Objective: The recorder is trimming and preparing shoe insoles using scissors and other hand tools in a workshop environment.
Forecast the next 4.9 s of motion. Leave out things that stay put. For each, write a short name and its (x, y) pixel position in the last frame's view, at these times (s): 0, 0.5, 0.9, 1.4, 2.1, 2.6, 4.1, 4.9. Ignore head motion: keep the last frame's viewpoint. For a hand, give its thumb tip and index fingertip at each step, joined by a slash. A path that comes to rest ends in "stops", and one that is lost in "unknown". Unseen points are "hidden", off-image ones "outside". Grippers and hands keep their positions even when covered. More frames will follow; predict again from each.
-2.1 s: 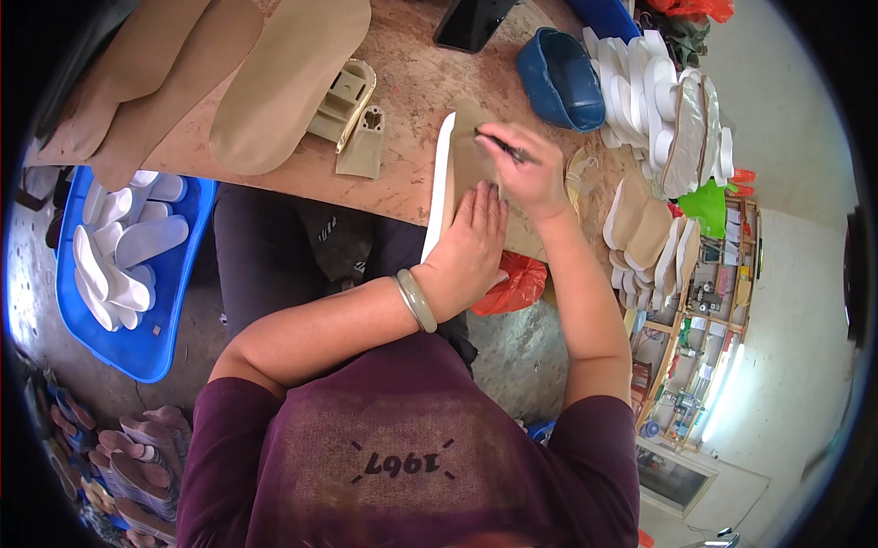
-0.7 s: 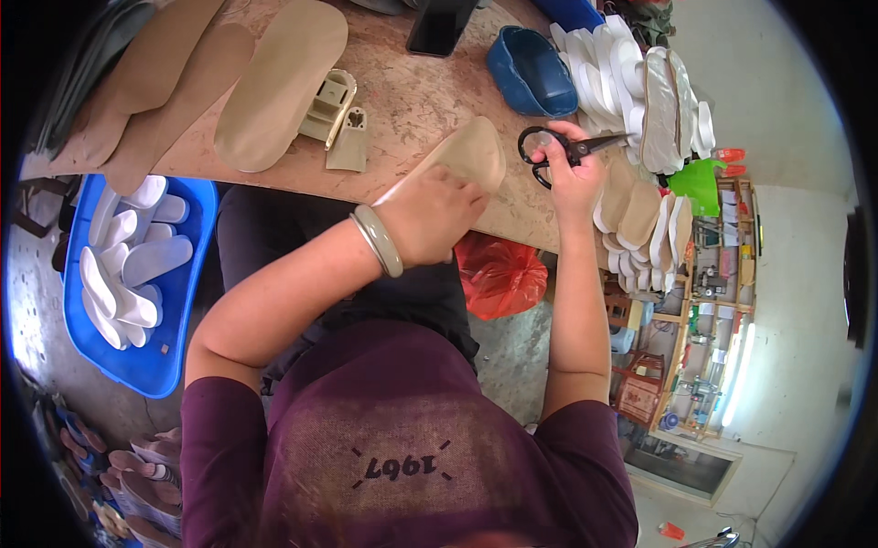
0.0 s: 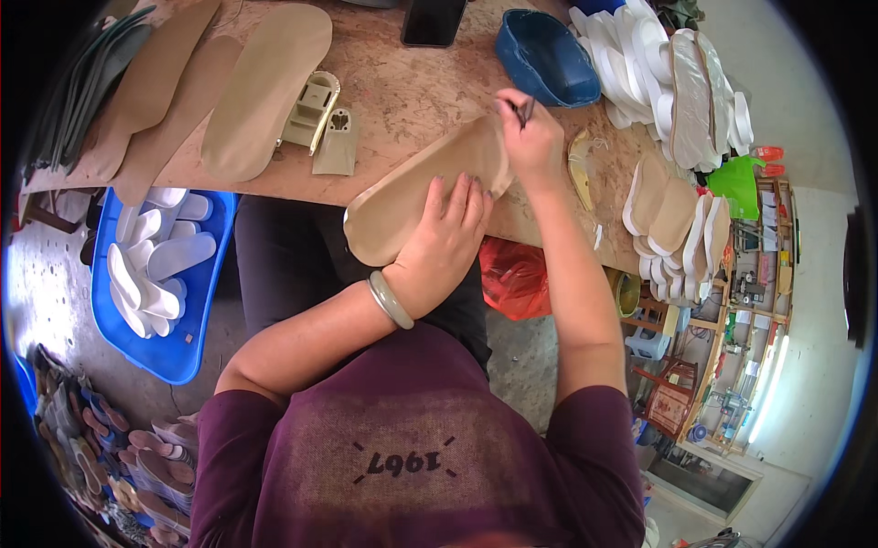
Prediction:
black-handled scissors: (523, 112) (514, 171) (574, 140) (528, 219) (558, 185) (545, 144) (458, 61) (506, 124)
tan-covered white insole: (423, 189) (424, 195) (430, 189) (426, 182) (428, 167) (431, 169) (424, 162) (581, 208)
left hand: (466, 252)/(484, 194) (464, 267)/(483, 207) (470, 260)/(485, 211) (478, 268)/(499, 221) (481, 260)/(504, 217) (480, 260)/(505, 216) (450, 250)/(474, 210) (522, 268)/(550, 250)
right hand: (499, 103)/(499, 98) (494, 167)/(488, 154) (559, 118)/(556, 110) (507, 217)/(498, 204) (532, 178)/(529, 170) (524, 125)/(520, 121) (439, 67)/(448, 44) (526, 294)/(538, 228)

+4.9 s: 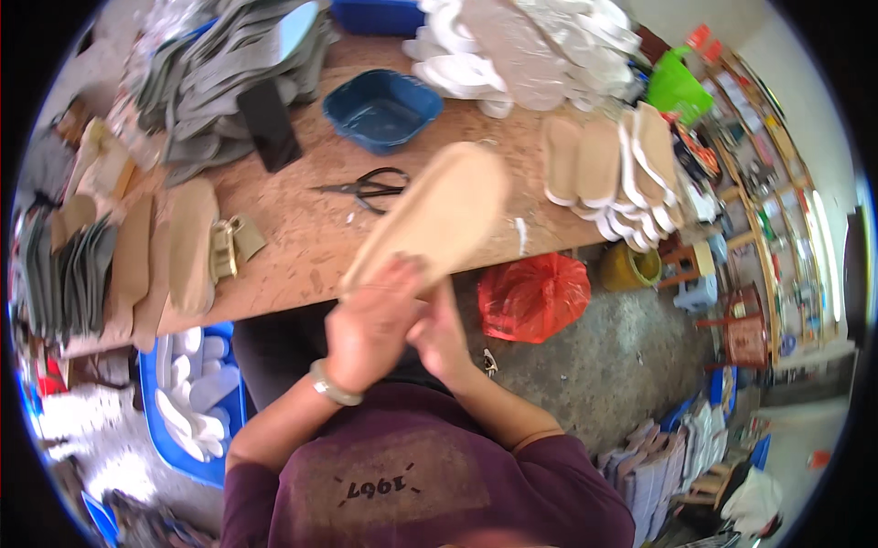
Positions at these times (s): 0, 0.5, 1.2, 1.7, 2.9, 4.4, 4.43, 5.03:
black-handled scissors: (364, 188) (364, 188) (354, 193) (406, 183) (394, 206) (363, 205) (354, 218) (340, 240)
tan-covered white insole: (431, 223) (564, 164) (536, 146) stops
tan-covered white insole: (192, 247) (192, 247) (156, 258) (360, 258) (380, 246) stops
left hand: (408, 303)/(420, 275) (319, 283)/(315, 269) (137, 265)/(135, 272) (342, 284)/(333, 291) (412, 301)/(419, 281) (407, 298)/(412, 285) (407, 299)/(412, 286) (417, 309)/(391, 257)
right hand: (410, 325)/(419, 260) (574, 163)/(589, 146) (396, 192)/(388, 175) (430, 197)/(412, 173) (401, 217)/(396, 206) (377, 196)/(376, 180) (373, 208)/(370, 192) (367, 235)/(349, 224)

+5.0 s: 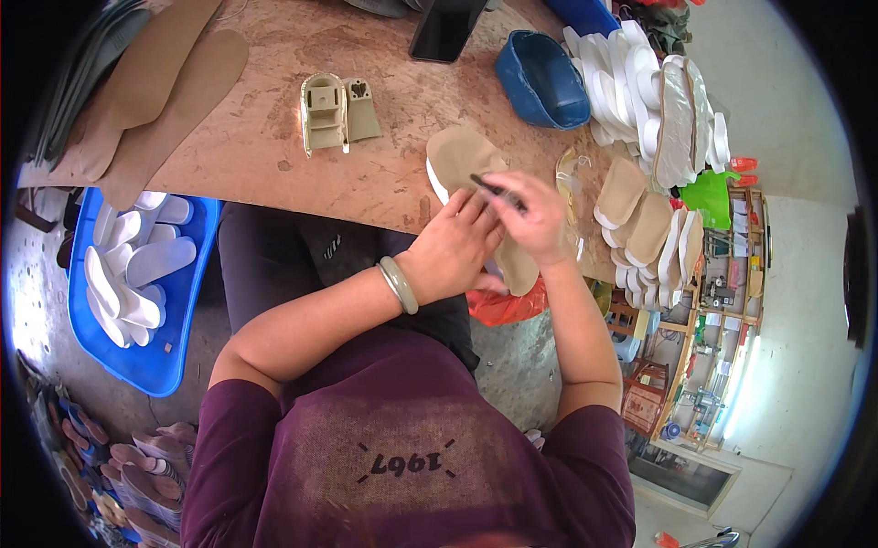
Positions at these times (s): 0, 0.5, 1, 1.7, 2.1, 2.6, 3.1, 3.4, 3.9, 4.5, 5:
black-handled scissors: (499, 192) (478, 184) (494, 179) (494, 125) (498, 143) (496, 140) (486, 137) (532, 134) (496, 219) (557, 153) (572, 162)
tan-covered white insole: (480, 203) (475, 205) (475, 202) (487, 203) (482, 205) (485, 207) (485, 209) (482, 226) (477, 232) (476, 235) (481, 242)
left hand: (502, 283)/(504, 225) (485, 280)/(497, 236) (482, 282)/(495, 237) (487, 275)/(502, 229) (486, 275)/(501, 228) (488, 271)/(502, 229) (485, 274)/(501, 233) (491, 289)/(494, 244) (487, 285)/(490, 242) (483, 288)/(493, 249) (481, 281)/(493, 246)
right hand: (499, 192)/(491, 173) (484, 179)/(472, 149) (488, 173)/(484, 156) (493, 148)/(494, 118) (495, 152)/(496, 126) (486, 159)/(480, 129) (484, 154)/(484, 124) (514, 144)/(514, 124) (487, 218)/(472, 199) (521, 147)/(522, 128) (546, 150)/(554, 133)

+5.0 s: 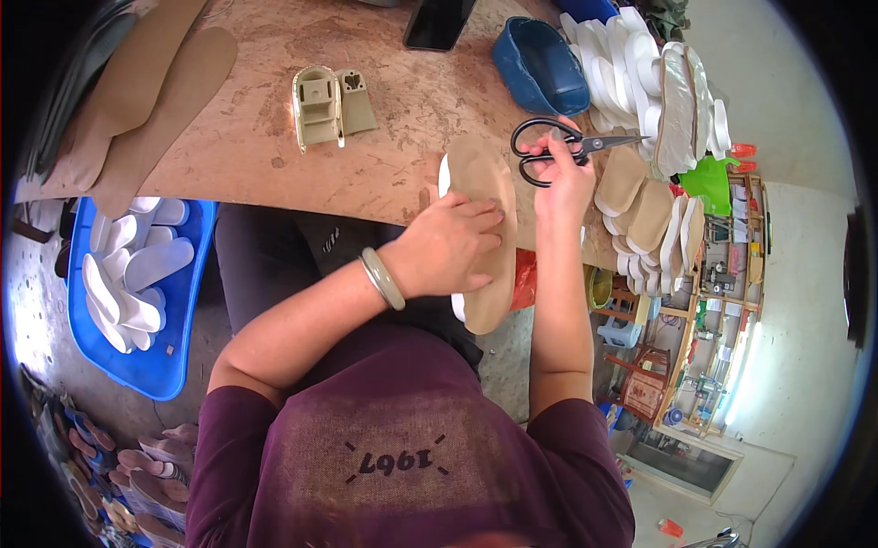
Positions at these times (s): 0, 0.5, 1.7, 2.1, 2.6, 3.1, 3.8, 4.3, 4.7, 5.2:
black-handled scissors: (571, 147) (504, 176) (586, 160) (500, 193) (512, 202) (559, 174) (518, 184) (557, 163) (502, 171) (582, 184)
tan-covered white insole: (480, 230) (427, 179) (427, 188) (421, 186) (430, 175) (435, 174) (435, 173) (437, 167) (430, 166) (446, 175)
left hand: (482, 270)/(493, 234) (461, 248)/(452, 211) (462, 239)/(478, 202) (458, 252)/(479, 209) (459, 261)/(475, 217) (462, 256)/(480, 218) (459, 248)/(476, 220) (459, 241)/(478, 215) (461, 246)/(478, 223) (474, 193)/(486, 160)
right hand: (544, 135)/(552, 117) (495, 179)/(490, 157) (553, 147)/(558, 132) (507, 189)/(487, 171) (504, 209)/(499, 188) (533, 164)/(535, 146) (516, 168)/(512, 150) (528, 156)/(530, 139) (490, 170)/(492, 153) (574, 168)/(580, 156)

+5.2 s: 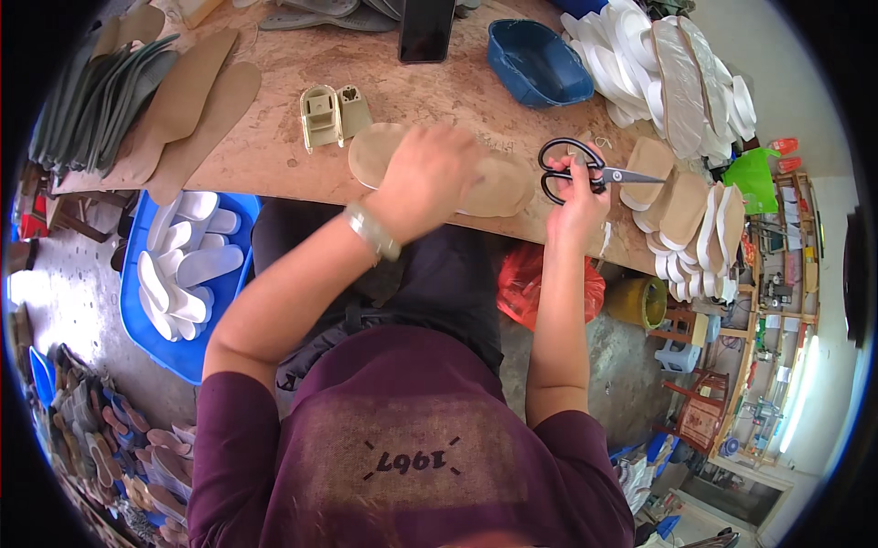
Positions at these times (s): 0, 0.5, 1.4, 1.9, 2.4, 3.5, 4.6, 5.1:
black-handled scissors: (590, 173) (573, 176) (504, 145) (429, 142) (511, 154) (517, 95) (480, 117) (428, 165)
tan-covered white insole: (446, 171) (437, 181) (428, 172) (432, 171) (471, 185) (445, 191) (429, 188) (425, 182)
left hand: (475, 187)/(483, 154) (468, 139)/(454, 144) (454, 225)/(472, 202) (456, 231)/(478, 208) (512, 271)/(497, 230) (472, 261)/(441, 218) (451, 256)/(448, 201) (447, 271)/(448, 209)
right hand: (576, 156)/(585, 145) (526, 164)/(530, 149) (481, 156)/(481, 135) (457, 151)/(444, 130) (513, 161)/(511, 144) (516, 95)/(514, 84) (468, 130)/(465, 114) (460, 193)/(431, 181)

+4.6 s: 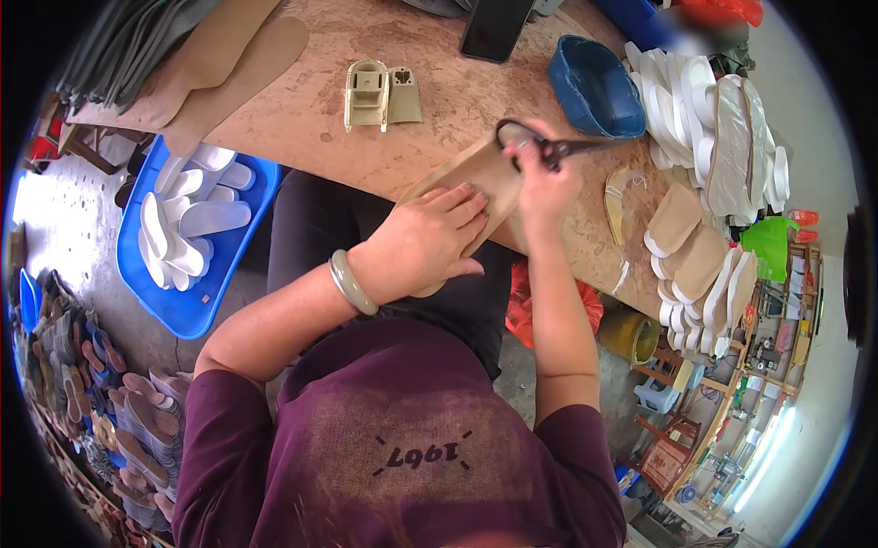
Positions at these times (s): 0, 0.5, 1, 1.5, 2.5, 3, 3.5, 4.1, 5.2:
black-handled scissors: (549, 148) (489, 188) (601, 155) (497, 175) (569, 158) (603, 163) stops
tan-covered white insole: (466, 196) (463, 189) (474, 191) (468, 188) (456, 208) (462, 233) (477, 237) (473, 230) (472, 228)
left hand: (474, 270)/(483, 215) (466, 284)/(481, 223) (473, 274)/(480, 220) (478, 277)/(488, 212) (503, 165)/(493, 137) (498, 172)/(490, 144) (501, 171)/(496, 145) (501, 147)/(487, 140) (490, 150)/(477, 145)
right hand: (518, 144)/(519, 127) (497, 209)/(473, 192) (560, 144)/(562, 130) (497, 200)/(483, 178) (563, 174)/(573, 150) (514, 152)/(514, 148) (544, 147)/(542, 137) (522, 174)/(531, 153) (511, 164)/(515, 147)

